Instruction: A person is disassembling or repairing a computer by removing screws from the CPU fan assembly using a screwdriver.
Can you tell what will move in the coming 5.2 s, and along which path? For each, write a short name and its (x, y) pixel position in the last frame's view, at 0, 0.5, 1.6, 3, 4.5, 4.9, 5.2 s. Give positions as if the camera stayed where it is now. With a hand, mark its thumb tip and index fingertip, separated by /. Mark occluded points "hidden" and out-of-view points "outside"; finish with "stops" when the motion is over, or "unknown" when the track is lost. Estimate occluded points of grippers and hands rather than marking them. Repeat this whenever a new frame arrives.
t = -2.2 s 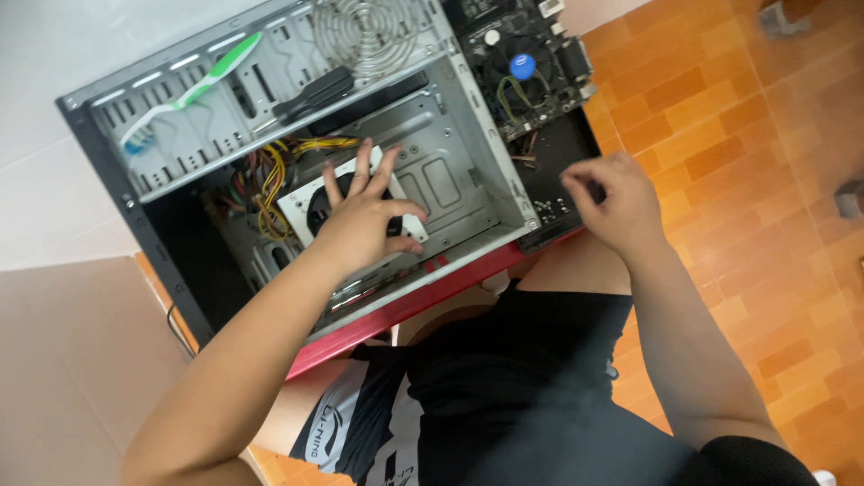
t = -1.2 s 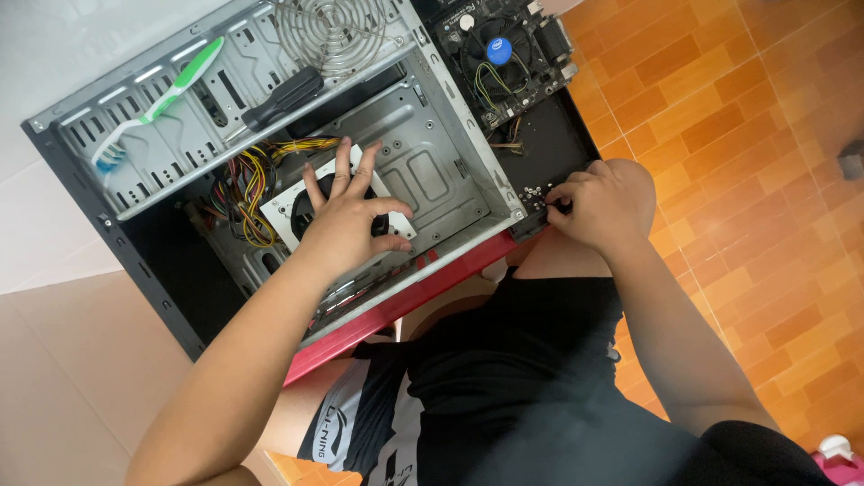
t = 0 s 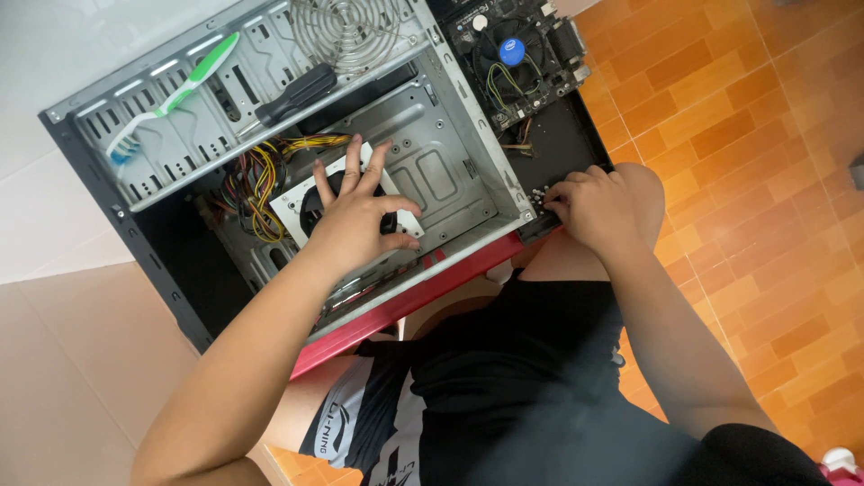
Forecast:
small silver screw: hidden (552, 183) (414, 237) stops
right hand: (556, 205)/(551, 200) (562, 186)/(563, 181) (426, 241)/(423, 237) (420, 245)/(413, 240) (361, 146)/(372, 145) (313, 99)/(285, 61) (303, 101)/(280, 69)

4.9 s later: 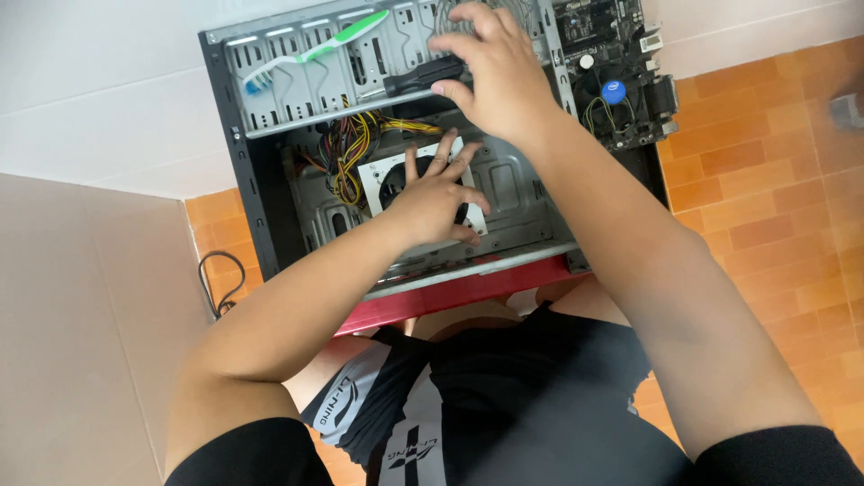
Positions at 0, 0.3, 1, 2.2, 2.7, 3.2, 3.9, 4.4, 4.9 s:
black-handled screwdriver: (413, 81) (424, 71) (491, 205) (475, 221) (477, 225) (486, 227) (496, 238) (486, 230) (489, 233)
right hand: (443, 87)/(436, 48) (444, 84)/(441, 51) (496, 207)/(480, 198) (471, 232)/(470, 228) (470, 243)/(468, 229) (469, 234)/(471, 230) (470, 245)/(484, 238) (483, 227)/(469, 236) (491, 231)/(468, 238)

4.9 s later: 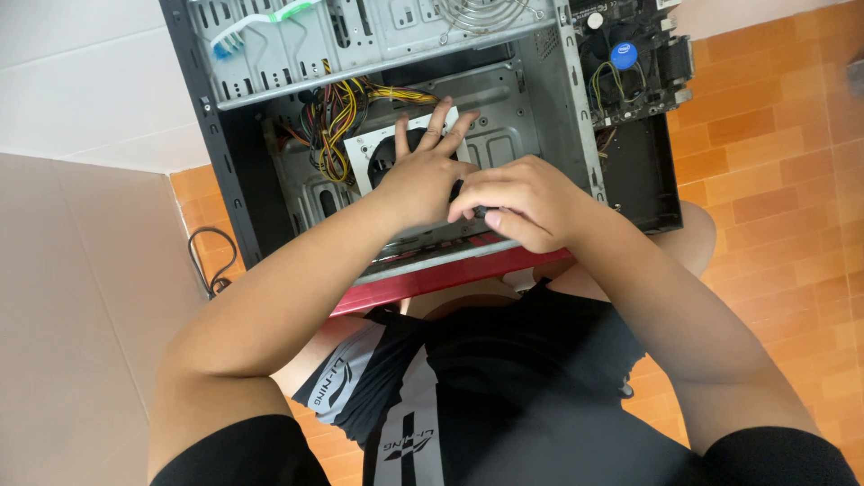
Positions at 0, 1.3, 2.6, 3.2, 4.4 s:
right hand: (482, 211)/(458, 217) (463, 223)/(457, 226) (474, 203)/(449, 221) (471, 215)/(465, 231) (482, 205)/(471, 217)

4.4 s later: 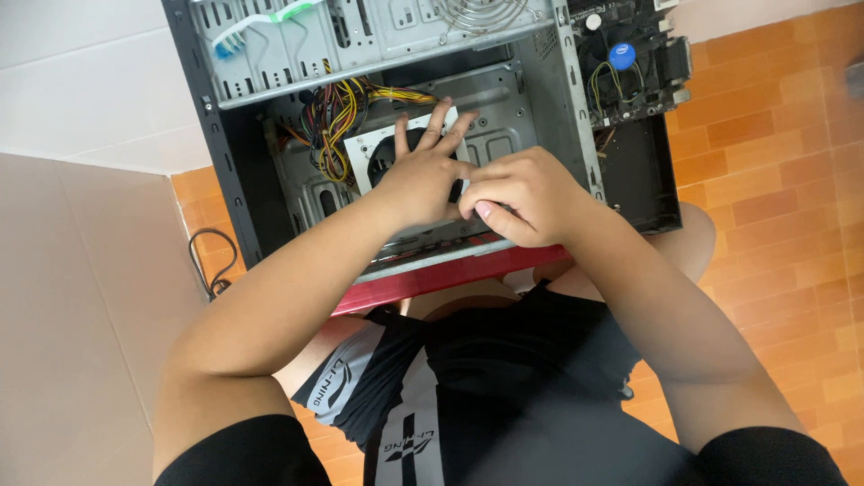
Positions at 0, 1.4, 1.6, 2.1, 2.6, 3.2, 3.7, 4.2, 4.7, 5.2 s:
black-handled screwdriver: (481, 207) (471, 197) (476, 204) (481, 225) (478, 208) (485, 217) (479, 210) (473, 205) hidden hidden
right hand: (481, 206)/(471, 218) (465, 192)/(462, 177) (467, 209)/(467, 188) (464, 233)/(457, 222) (466, 204)/(457, 191) (474, 217)/(463, 203) (485, 207)/(449, 187) (472, 207)/(456, 188) (477, 219)/(462, 196) (475, 202)/(472, 176)

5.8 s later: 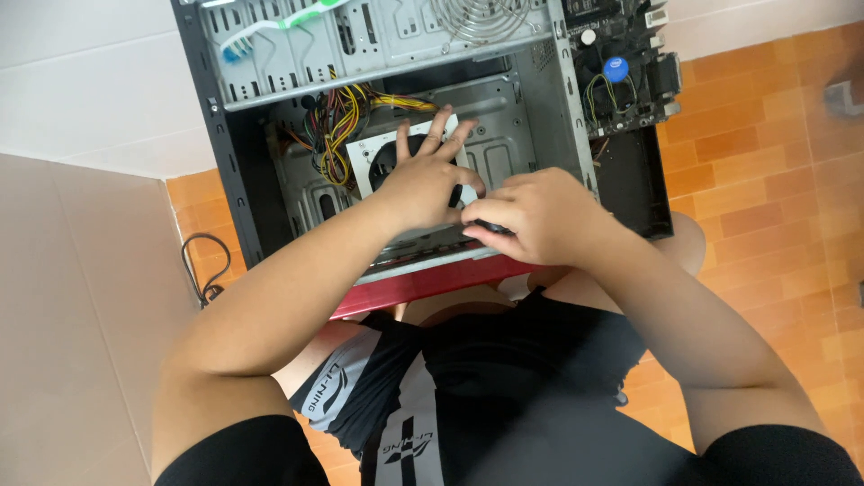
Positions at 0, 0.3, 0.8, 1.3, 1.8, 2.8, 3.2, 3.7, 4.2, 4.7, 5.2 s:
black-handled screwdriver: (487, 225) (491, 216) (480, 223) (493, 206) (498, 208) (478, 218) (482, 223) (482, 217) (482, 211) (484, 222) hidden
right hand: (476, 229)/(466, 214) (469, 205)/(477, 207) (478, 217)/(463, 236) (504, 196)/(481, 199) (481, 210)/(459, 228) (467, 194)/(463, 243) (458, 224)/(477, 233) (455, 220)/(466, 220) (463, 199)/(488, 211) (474, 221)/(473, 217) (468, 226)/(451, 224)

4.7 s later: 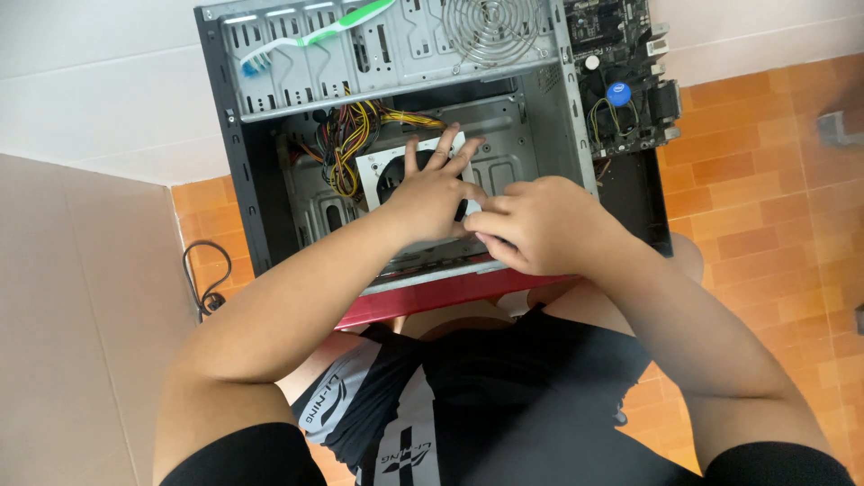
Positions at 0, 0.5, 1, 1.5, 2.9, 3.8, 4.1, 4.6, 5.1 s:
right hand: (481, 234)/(479, 230) (475, 240)/(458, 237) (485, 223)/(465, 209) (496, 232)/(477, 225) (476, 214)/(475, 193) (488, 231)/(472, 219) (488, 233)/(478, 224) (476, 220)/(487, 229) (491, 232)/(491, 201)

